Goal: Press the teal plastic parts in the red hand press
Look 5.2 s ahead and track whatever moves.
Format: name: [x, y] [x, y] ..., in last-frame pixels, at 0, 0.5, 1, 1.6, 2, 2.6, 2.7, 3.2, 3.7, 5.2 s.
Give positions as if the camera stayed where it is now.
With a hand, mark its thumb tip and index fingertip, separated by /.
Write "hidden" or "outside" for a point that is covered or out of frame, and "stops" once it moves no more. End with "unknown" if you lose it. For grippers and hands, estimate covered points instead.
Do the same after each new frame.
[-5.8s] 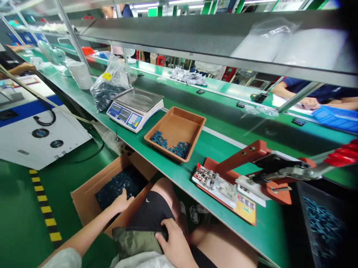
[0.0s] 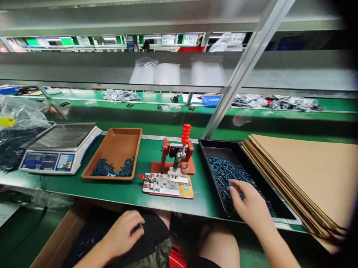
flat teal plastic part: hidden hidden [123, 156] [176, 199] [177, 212] [169, 183] stops
teal plastic pin: hidden hidden [235, 177] [186, 203] [179, 211] [187, 185] [188, 188] [189, 192] [185, 184] [176, 185]
left hand: [140, 230]/[143, 226] [132, 162]/[129, 161] [128, 152]/[123, 155] [179, 201]/[177, 193] [182, 207]/[184, 209] [169, 185]/[169, 185] [168, 182]/[167, 184] [168, 179]/[168, 179] [171, 188]/[169, 182] [172, 188]/[170, 185]
right hand: [229, 186]/[226, 180] [225, 176]/[223, 180] [235, 181]/[231, 176] [186, 205]/[182, 204] [178, 209]/[177, 211] [189, 199]/[183, 187] [189, 197]/[186, 188] [191, 195]/[187, 189] [185, 185]/[184, 184] [177, 183]/[173, 178]

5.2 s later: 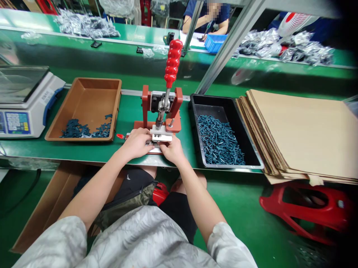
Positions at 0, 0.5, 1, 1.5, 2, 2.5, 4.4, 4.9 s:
red ribbed press lever: [173, 63] [173, 63] [170, 56] [166, 57] [171, 62] stops
left hand: [154, 147]/[153, 144] [145, 131]/[141, 115] [170, 80]/[161, 35] [178, 69]/[188, 41] [144, 135]/[143, 128] [139, 132]/[143, 129] [97, 157]/[102, 153] [109, 116]/[111, 114]
right hand: [160, 142]/[156, 138] [160, 141]/[155, 139] [161, 140]/[155, 134] [162, 140]/[156, 137] [160, 142]/[155, 133] [158, 141]/[154, 132] [205, 142]/[203, 143] [207, 139]/[204, 141]

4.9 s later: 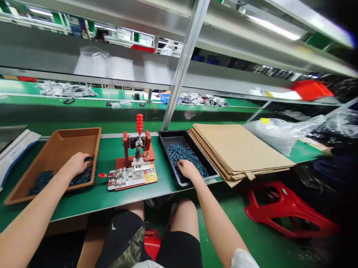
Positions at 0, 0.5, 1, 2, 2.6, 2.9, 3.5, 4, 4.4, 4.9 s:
red ribbed press lever: [139, 123] [139, 123] [139, 123] [139, 123] [139, 123] [139, 123] [139, 123] [143, 150] [140, 117] [140, 123]
flat teal plastic part: [90, 159] [87, 152] [130, 179] [133, 176] [134, 176] hidden hidden hidden hidden hidden
teal plastic pin: hidden [180, 164] [166, 171] [145, 173] [142, 175] hidden hidden hidden hidden hidden
left hand: [90, 161]/[92, 158] [85, 152]/[85, 151] [125, 179]/[127, 180] [137, 178]/[136, 174] [137, 178]/[136, 175] [130, 176]/[131, 170] [128, 168]/[121, 155] [153, 146]/[152, 137] [144, 117]/[145, 111] [115, 167]/[118, 166]
right hand: [179, 165]/[178, 167] [182, 163]/[178, 163] [169, 171]/[166, 171] [146, 173]/[142, 171] [141, 173]/[137, 171] [142, 173]/[137, 170] [144, 172]/[140, 169] [145, 174]/[139, 167] [145, 172]/[139, 168] [141, 173]/[137, 166]

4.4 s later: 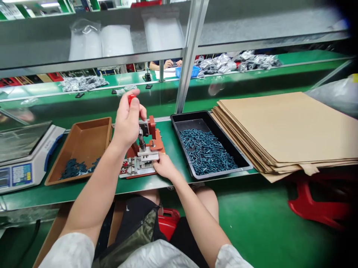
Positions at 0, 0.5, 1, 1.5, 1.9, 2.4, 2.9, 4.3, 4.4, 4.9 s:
red ribbed press lever: [131, 100] [133, 108] stops
flat teal plastic part: hidden hidden hidden hidden hidden [101, 142] [123, 169] [142, 163] stops
teal plastic pin: hidden hidden hidden hidden hidden hidden [199, 146] [157, 159] [153, 162] [152, 163]
left hand: [134, 100]/[138, 91] [123, 157]/[127, 155] [133, 193]/[127, 182] [101, 224]/[97, 220] [99, 154]/[102, 156] [101, 141]/[99, 145] [122, 171]/[122, 166] [145, 166]/[146, 161] stops
right hand: [154, 161]/[148, 157] [150, 162]/[146, 155] [147, 180]/[142, 179] [194, 153]/[193, 150] [196, 150]/[194, 152] [203, 148]/[199, 148] [201, 145]/[202, 145] [155, 161]/[152, 160] [152, 162]/[149, 160] [150, 162]/[145, 158]

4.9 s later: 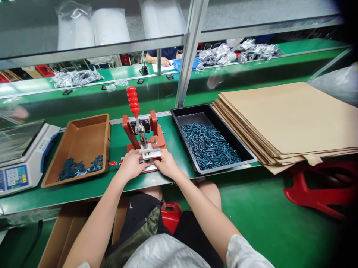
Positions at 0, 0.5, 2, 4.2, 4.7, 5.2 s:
left hand: [148, 163]/[147, 159] [137, 161]/[136, 154] unknown
right hand: [152, 158]/[146, 155] [153, 158]/[146, 156] [154, 156]/[148, 152] [198, 146]/[197, 146] [202, 143]/[200, 144] [194, 150]/[197, 146]

